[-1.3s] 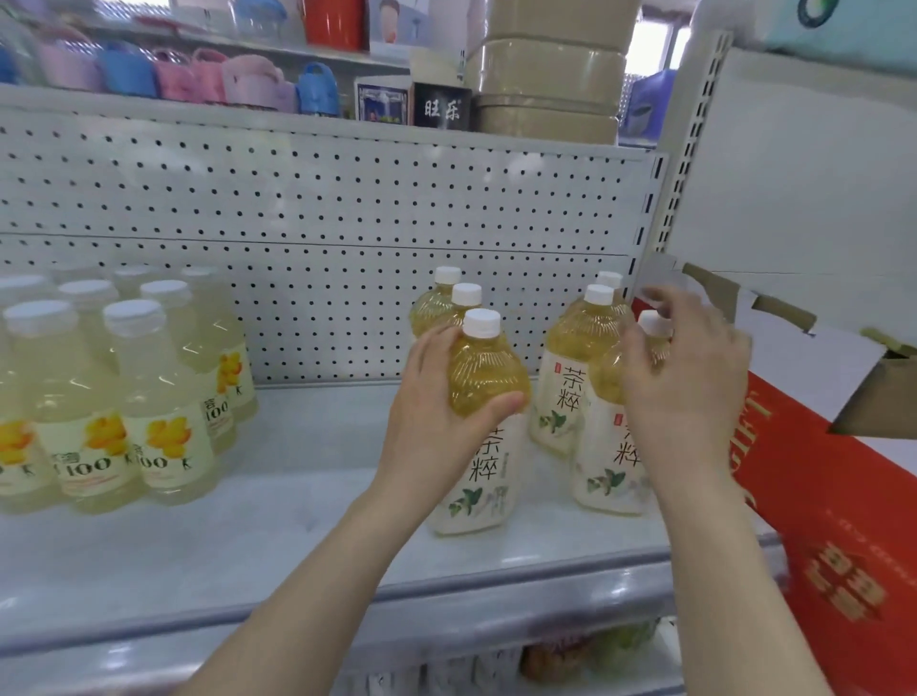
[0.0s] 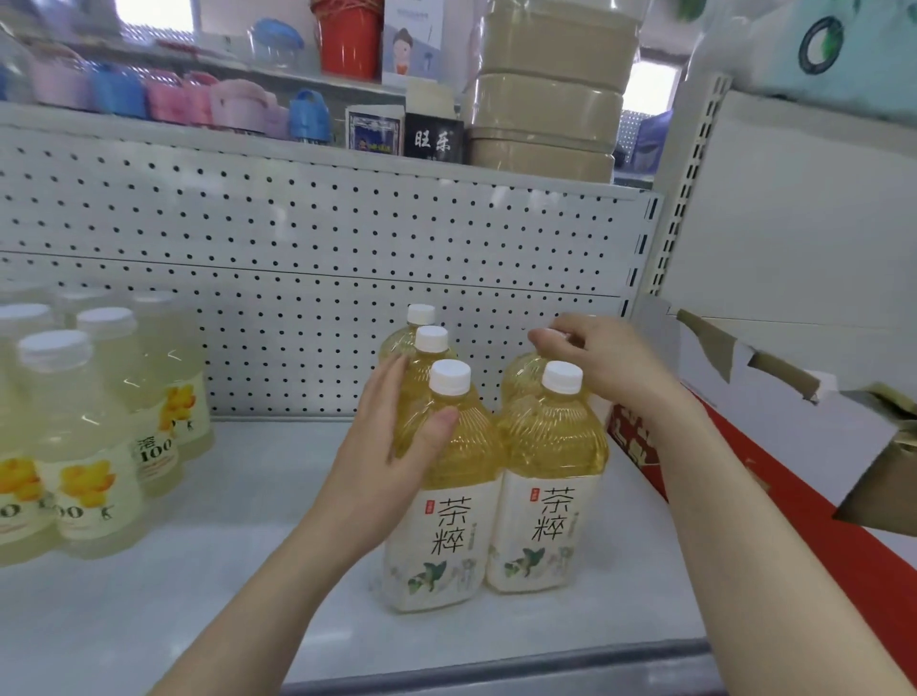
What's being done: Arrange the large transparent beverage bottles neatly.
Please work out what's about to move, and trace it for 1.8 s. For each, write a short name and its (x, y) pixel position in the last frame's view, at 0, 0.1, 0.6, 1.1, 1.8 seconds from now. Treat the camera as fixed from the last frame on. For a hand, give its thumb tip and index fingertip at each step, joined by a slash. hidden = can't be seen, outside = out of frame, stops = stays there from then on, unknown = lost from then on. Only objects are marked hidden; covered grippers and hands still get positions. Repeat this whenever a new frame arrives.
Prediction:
large yellow tea bottle with white cap: (545, 481) (545, 481) (545, 481) (545, 481) (530, 467)
large yellow tea bottle with white cap: (527, 395) (508, 393) (504, 387) stops
large yellow tea bottle with white cap: (582, 347) (582, 347) (576, 372) (482, 355) (478, 356)
large yellow tea bottle with white cap: (444, 491) (444, 491) (444, 491) (444, 491) (434, 472)
left hand: (450, 408)/(411, 343) (450, 407)/(412, 341) (427, 352)/(423, 324) (428, 356)/(430, 321) (445, 540)/(392, 391)
right hand: (533, 328)/(551, 357) (510, 331)/(518, 355) (573, 321)/(587, 331) (486, 315)/(483, 326) (515, 431)/(559, 378)

